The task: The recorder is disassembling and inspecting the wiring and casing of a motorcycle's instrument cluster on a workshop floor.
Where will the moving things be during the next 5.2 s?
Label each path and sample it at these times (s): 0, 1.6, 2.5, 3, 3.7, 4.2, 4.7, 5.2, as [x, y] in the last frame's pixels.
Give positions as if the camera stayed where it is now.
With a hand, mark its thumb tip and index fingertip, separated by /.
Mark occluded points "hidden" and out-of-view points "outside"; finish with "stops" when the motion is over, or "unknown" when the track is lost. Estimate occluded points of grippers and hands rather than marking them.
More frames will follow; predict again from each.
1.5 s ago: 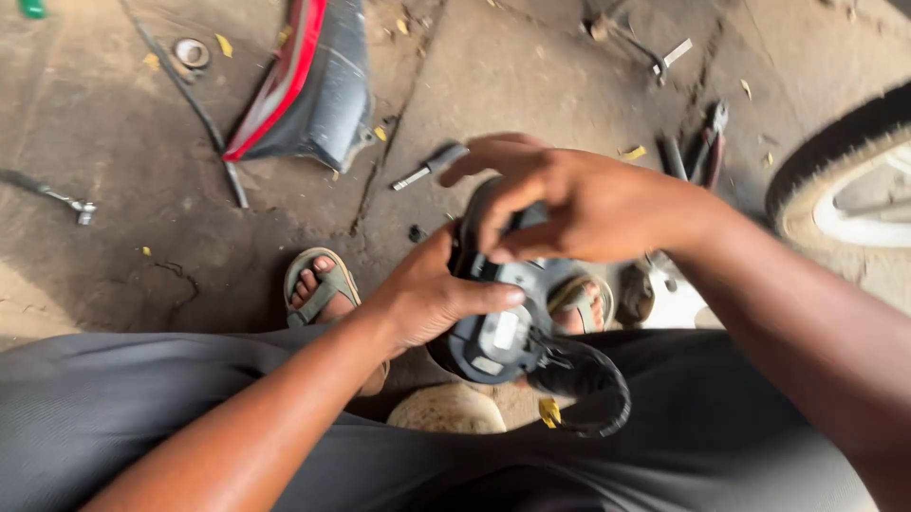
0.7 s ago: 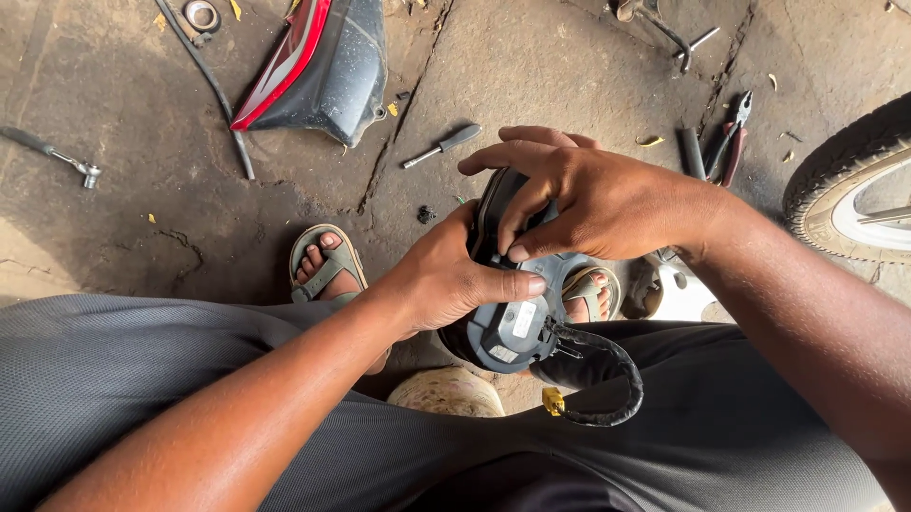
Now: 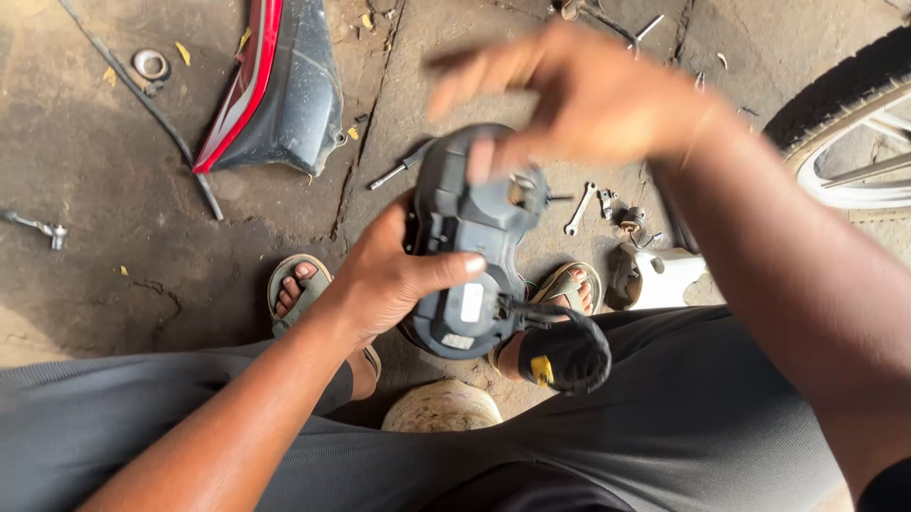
black instrument cluster: [470, 242] [375, 154] [387, 164] [389, 165] [408, 161] stops
long yellow screwdriver with green handle: hidden outside [815, 10] [811, 9] outside outside outside [702, 53]
left hand: [478, 269]/[473, 210] [361, 159]/[367, 133] [377, 166]/[379, 143] [380, 168]/[383, 144] [399, 157]/[409, 132] [396, 162]/[410, 139] stops
right hand: [486, 166]/[445, 109] outside/[877, 48] [649, 106]/[677, 74] [641, 112]/[664, 83] [509, 175]/[538, 122] [528, 167]/[550, 128] [546, 174]/[588, 81] [564, 206]/[584, 112]

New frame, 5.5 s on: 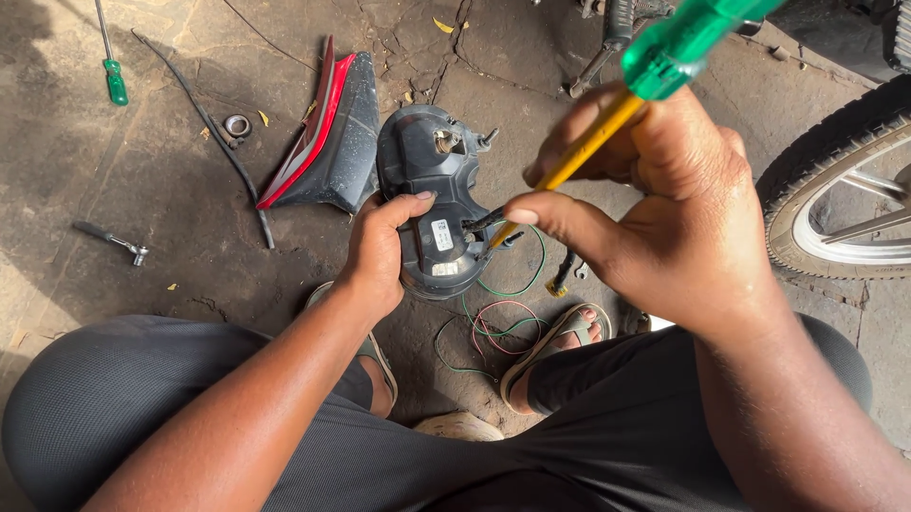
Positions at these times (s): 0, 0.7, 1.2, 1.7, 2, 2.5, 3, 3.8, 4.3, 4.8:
black instrument cluster: [433, 201] [434, 208] [433, 206] [432, 205] [428, 203] [449, 223] [465, 243] stops
long yellow screwdriver with green handle: [621, 111] [614, 103] [610, 111] [619, 126] [616, 119] [767, 42] [749, 41] [737, 43] [731, 40] [681, 29]
left hand: [424, 197]/[434, 184] [426, 203]/[431, 188] [426, 203]/[431, 186] [425, 203]/[433, 190] [420, 200]/[431, 187] [443, 224]/[449, 205] [459, 245]/[462, 221] stops
right hand: [520, 206]/[565, 132] [541, 180]/[562, 113] [522, 191]/[565, 133] [533, 197]/[537, 135] [528, 198]/[551, 154] [644, 105]/[708, 65] [661, 65]/[709, 43] [648, 72]/[692, 44] [639, 73]/[681, 42] [591, 86]/[638, 23]

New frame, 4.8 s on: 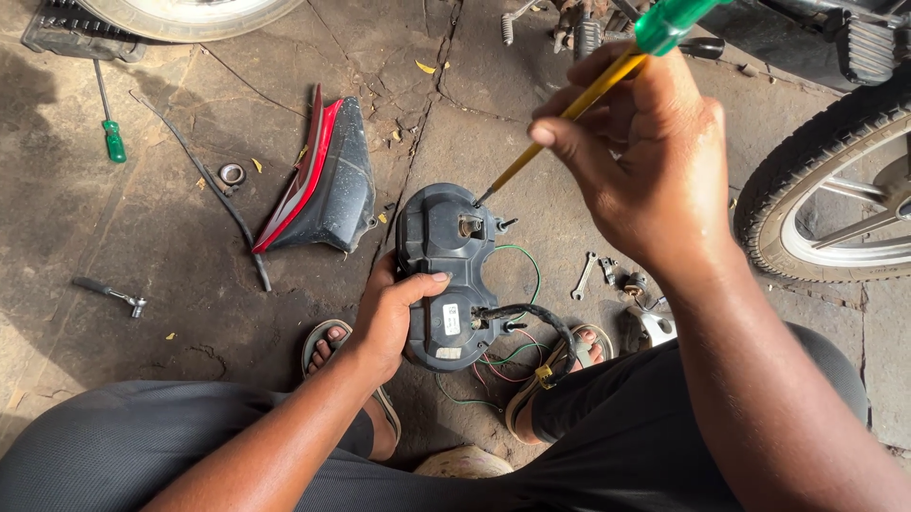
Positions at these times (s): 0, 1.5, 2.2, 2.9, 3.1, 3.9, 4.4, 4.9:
long yellow screwdriver with green handle: [619, 70] [619, 96] [614, 93] [612, 105] [620, 110] [612, 128] hidden hidden
left hand: [438, 277]/[442, 255] [438, 288]/[445, 265] [438, 291]/[449, 272] [440, 295]/[443, 272] [439, 293]/[439, 270] [440, 294]/[434, 263] [432, 319]/[423, 231] [449, 312]/[432, 236]
right hand: [543, 124]/[579, 66] [536, 154]/[553, 135] [530, 149]/[555, 133] [543, 156]/[569, 132] [542, 161]/[562, 136] [522, 165]/[546, 156] unknown

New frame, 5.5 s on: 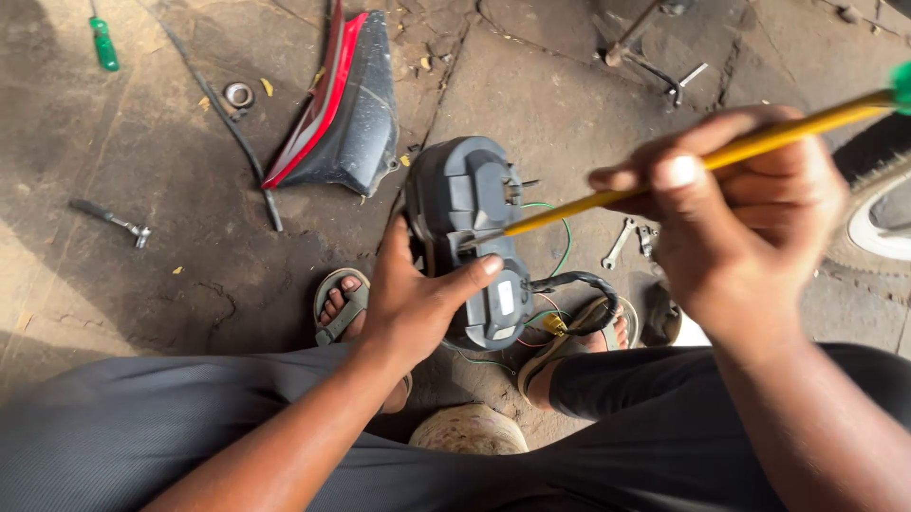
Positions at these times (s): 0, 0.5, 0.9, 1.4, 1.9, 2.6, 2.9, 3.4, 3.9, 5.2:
black instrument cluster: [470, 242] [465, 237] [463, 236] [461, 238] [457, 237] [452, 232] [448, 235] [441, 232] [427, 228] [452, 248]
long yellow screwdriver with green handle: [790, 132] [776, 135] [777, 161] [740, 173] [750, 191] [719, 157] [727, 168] [727, 161] [637, 164] [650, 183]
left hand: [494, 261]/[459, 204] [490, 255]/[451, 206] [487, 254]/[448, 208] [483, 253]/[443, 205] [479, 251]/[440, 204] [477, 244]/[427, 195] [471, 247]/[422, 196] [460, 242]/[426, 201] [443, 239]/[425, 202] [462, 257]/[455, 220]
right hand: [673, 157]/[696, 154] [679, 150]/[693, 163] [661, 184]/[680, 184] [648, 194]/[664, 184] [644, 210]/[657, 193] [659, 167]/[669, 168] [604, 198]/[617, 169] [561, 204]/[598, 182] [511, 212]/[532, 186] [512, 232]/[517, 193]

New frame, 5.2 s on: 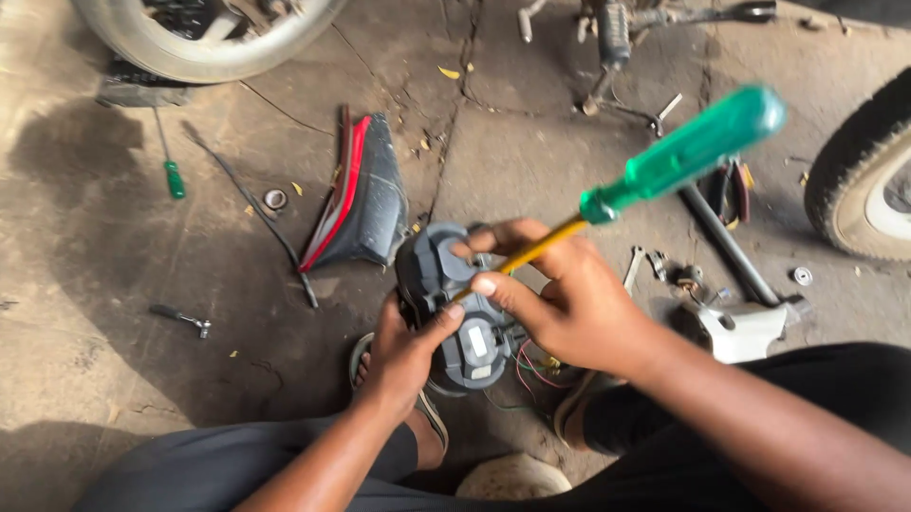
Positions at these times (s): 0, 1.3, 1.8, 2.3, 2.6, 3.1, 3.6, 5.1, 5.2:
black instrument cluster: [451, 306] [474, 311] [447, 287] [430, 279] [412, 273] [414, 280] stops
long yellow screwdriver with green handle: [576, 225] [608, 124] [565, 190] [574, 156] [595, 130] [677, 152] [629, 157] [572, 185] [576, 183]
left hand: [459, 311]/[452, 281] [453, 290]/[476, 296] [434, 294]/[444, 268] [421, 285]/[421, 265] [400, 276]/[409, 259] [400, 275]/[414, 263] [403, 275]/[415, 266] [407, 281]/[421, 270] [409, 281]/[422, 270]
right hand: [477, 283]/[477, 252] [545, 151]/[556, 145] [556, 250]/[561, 250] [568, 216]/[564, 218] [581, 209]/[583, 200] [593, 200]/[613, 182] [525, 246]/[544, 233] [515, 278]/[507, 238] [519, 270]/[509, 232]

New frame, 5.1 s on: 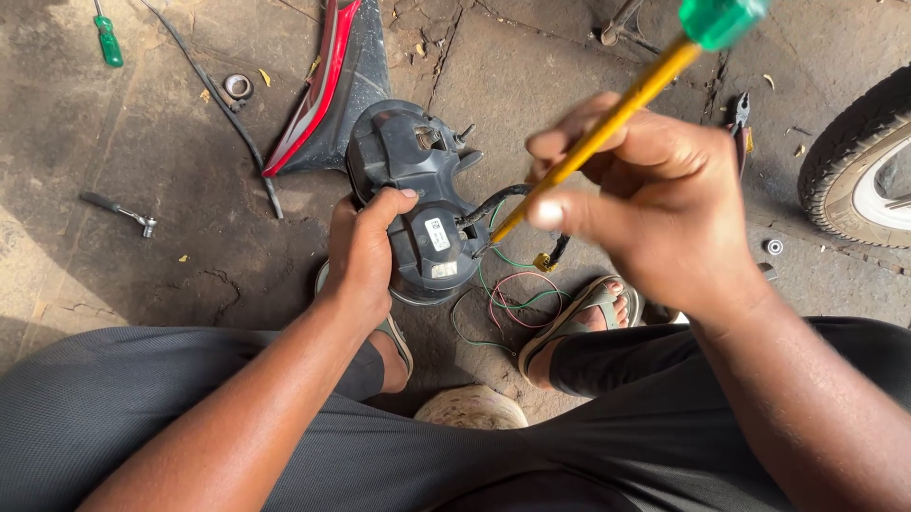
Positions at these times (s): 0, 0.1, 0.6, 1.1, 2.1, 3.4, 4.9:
black instrument cluster: [416, 201] [416, 201] [415, 201] [415, 202] [465, 227] [465, 239] [466, 211]
long yellow screwdriver with green handle: [651, 85] [652, 85] [642, 75] [674, 53] [865, 12] [764, 36] outside
left hand: [405, 197]/[419, 188] [407, 197]/[420, 188] [407, 197]/[419, 186] [404, 198]/[415, 187] [451, 237]/[447, 191] [461, 243]/[455, 208] [462, 207]/[459, 190]
right hand: [551, 199]/[551, 147] [556, 191]/[552, 141] [563, 172]/[568, 117] [624, 120]/[618, 53] [745, 57]/[784, 31] [635, 104]/[668, 8] outside

